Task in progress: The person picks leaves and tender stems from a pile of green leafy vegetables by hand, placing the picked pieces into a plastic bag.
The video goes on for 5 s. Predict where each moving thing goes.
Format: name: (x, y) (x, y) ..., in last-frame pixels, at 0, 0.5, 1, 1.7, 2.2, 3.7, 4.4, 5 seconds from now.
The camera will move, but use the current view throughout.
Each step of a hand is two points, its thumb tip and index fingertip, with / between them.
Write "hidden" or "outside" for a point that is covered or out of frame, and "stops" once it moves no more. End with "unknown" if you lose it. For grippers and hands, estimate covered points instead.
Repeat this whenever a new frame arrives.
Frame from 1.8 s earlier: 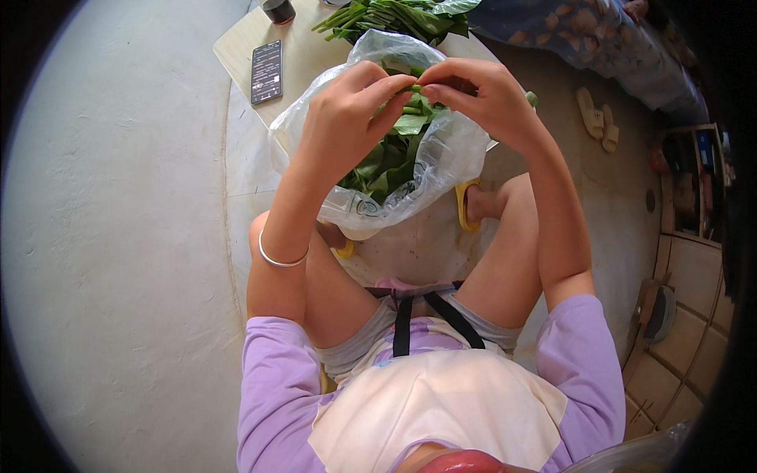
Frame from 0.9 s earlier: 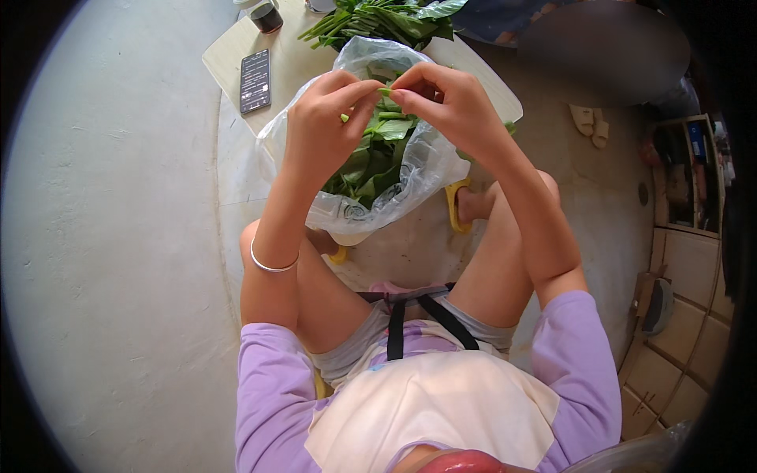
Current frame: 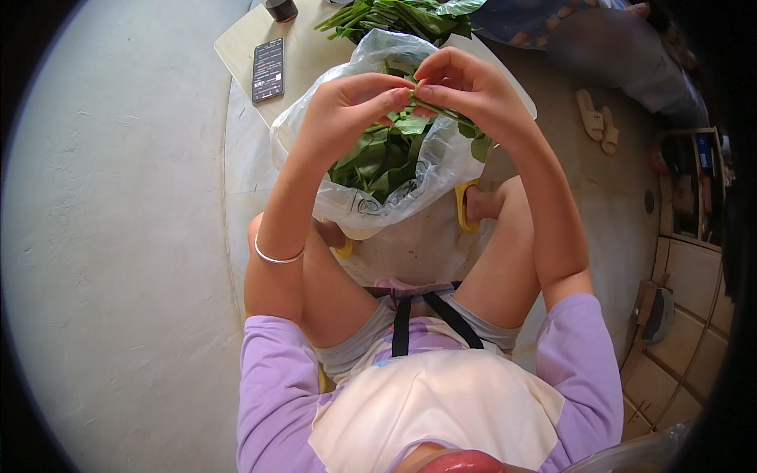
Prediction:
leafy green vegetable stalk: (423, 103) (412, 88) (388, 84) (405, 72) (407, 79) (416, 89) (410, 80) (404, 79)
left hand: (405, 96)/(409, 81) (378, 71)/(394, 73) (378, 88)/(383, 98) (388, 74)/(386, 66) (402, 86)/(395, 90) (403, 86)/(398, 82) (403, 83)/(407, 72) (383, 85)/(392, 72)
right hand: (420, 89)/(415, 78) (427, 77)/(422, 72) (434, 63)/(433, 59) (427, 73)/(414, 77) (424, 59)/(422, 51) (422, 69)/(406, 65) (421, 68)/(404, 42) (415, 77)/(401, 84)

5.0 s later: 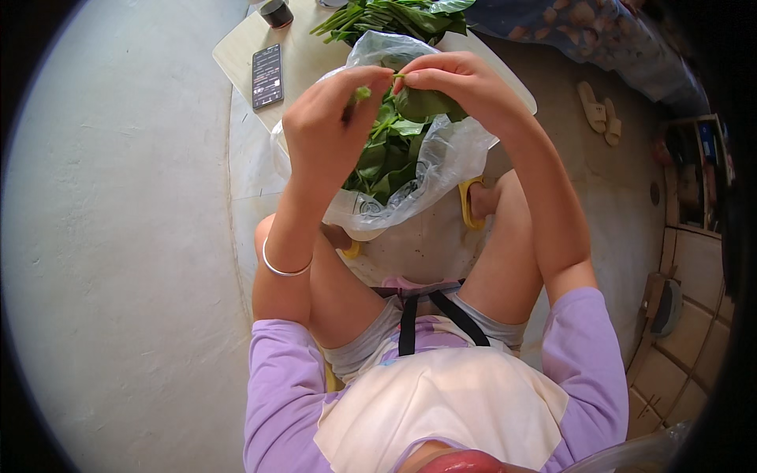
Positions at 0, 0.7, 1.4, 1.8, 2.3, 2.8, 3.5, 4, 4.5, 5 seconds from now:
leafy green vegetable stalk: (397, 80) (359, 85) (387, 117) (384, 96) (374, 99) (390, 74) (406, 106) (390, 118) (399, 76) (387, 75)
left hand: (376, 88)/(384, 75) (375, 82)/(365, 82) (340, 52)/(379, 41) (372, 86)/(373, 84) (363, 93)/(371, 94) (369, 72)/(382, 65) (380, 97)/(394, 79) (376, 90)/(375, 82) (386, 79)/(385, 73) (370, 70)/(372, 64)
right hand: (409, 78)/(396, 86) (395, 64)/(384, 53) (378, 91)/(365, 93) (392, 93)/(389, 79) (441, 56)/(431, 43) (413, 77)/(402, 68) (397, 79)/(389, 86) (407, 61)/(392, 66) (411, 63)/(392, 61) (411, 89)/(384, 102)

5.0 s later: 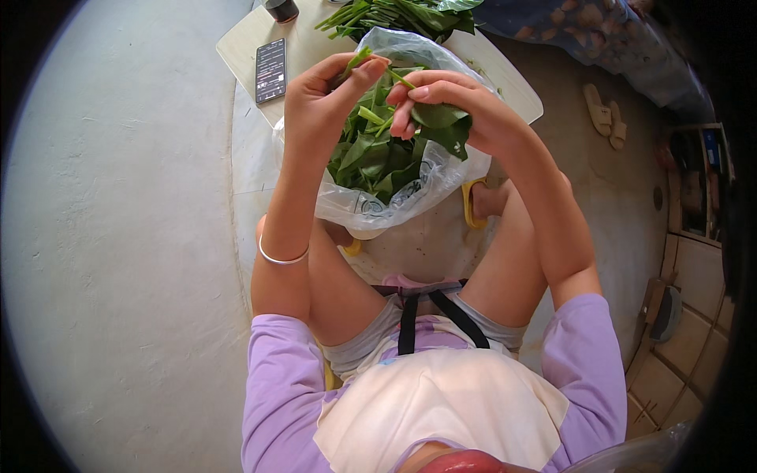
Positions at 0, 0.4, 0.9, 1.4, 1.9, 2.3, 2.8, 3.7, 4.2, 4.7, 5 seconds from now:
leafy green vegetable stalk: (393, 73) (389, 72) (350, 58) (386, 67) (386, 88) (389, 85) (366, 67) (394, 77) hidden hidden hidden
left hand: (375, 68)/(378, 61) (372, 67)/(375, 58) (362, 60)/(360, 64) (366, 72)/(396, 65) (376, 77)/(408, 93) (383, 85)/(403, 92) (345, 59)/(382, 50) (341, 63)/(362, 50) (349, 52)/(361, 45) (385, 52)/(392, 71) (394, 69)/(384, 95)
right hand: (417, 88)/(389, 100) (423, 90)/(381, 101) (413, 49)/(391, 51) (405, 60)/(387, 56) (406, 69)/(389, 66) (398, 89)/(388, 73) (411, 69)/(399, 57) (412, 57)/(383, 66) (450, 36)/(412, 34) outside (343, 1)/outside

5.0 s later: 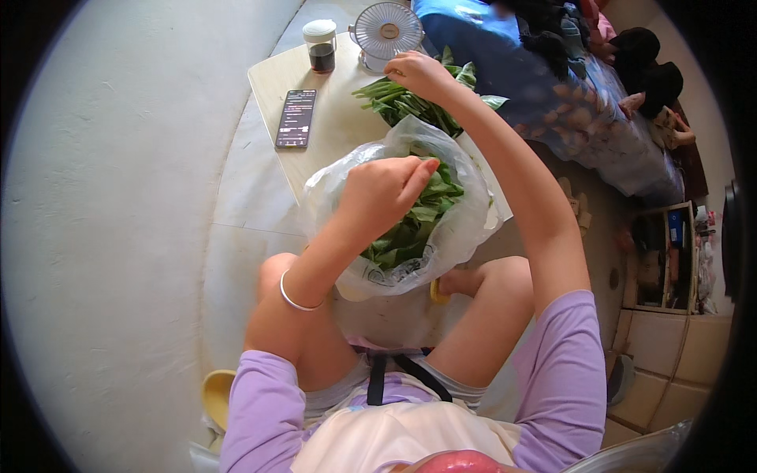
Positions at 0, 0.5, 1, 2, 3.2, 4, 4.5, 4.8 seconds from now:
leafy green vegetable stalk: hidden (384, 95) (422, 57) (439, 168) (432, 172) (463, 200) (447, 201) (434, 195)
left hand: (433, 166)/(415, 182) (434, 165)/(421, 178) (430, 166)/(426, 171) (403, 167)/(416, 156) (415, 161)/(417, 157) (420, 168)/(429, 157) (443, 180)/(438, 179) (428, 186)/(421, 190)
right hand: (390, 76)/(385, 71) (376, 91)/(369, 91) (405, 43)/(402, 40) (443, 176)/(451, 165) (433, 177)/(442, 178) (470, 164)/(455, 166) (444, 176)/(438, 182) (443, 172)/(436, 181)

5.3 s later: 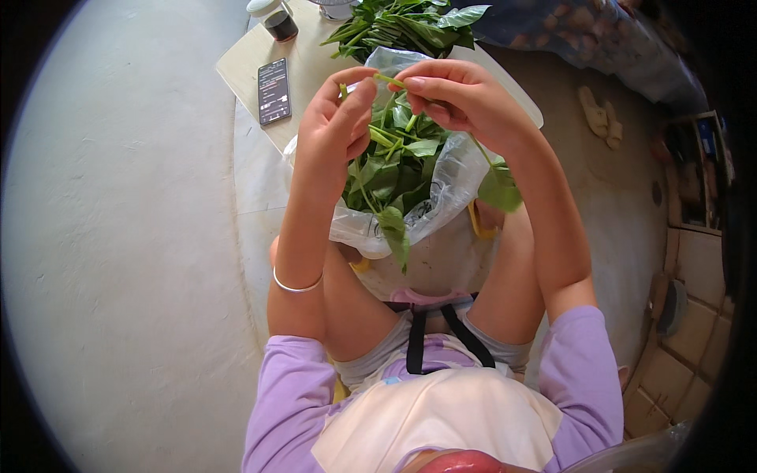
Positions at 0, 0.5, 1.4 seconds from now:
leafy green vegetable stalk: (397, 85) (416, 81) (405, 93)
left hand: (355, 86)/(374, 79) (367, 80)/(351, 48) (384, 94)/(382, 91)
right hand: (409, 77)/(393, 85) (416, 75)/(400, 76) (410, 102)/(417, 97)

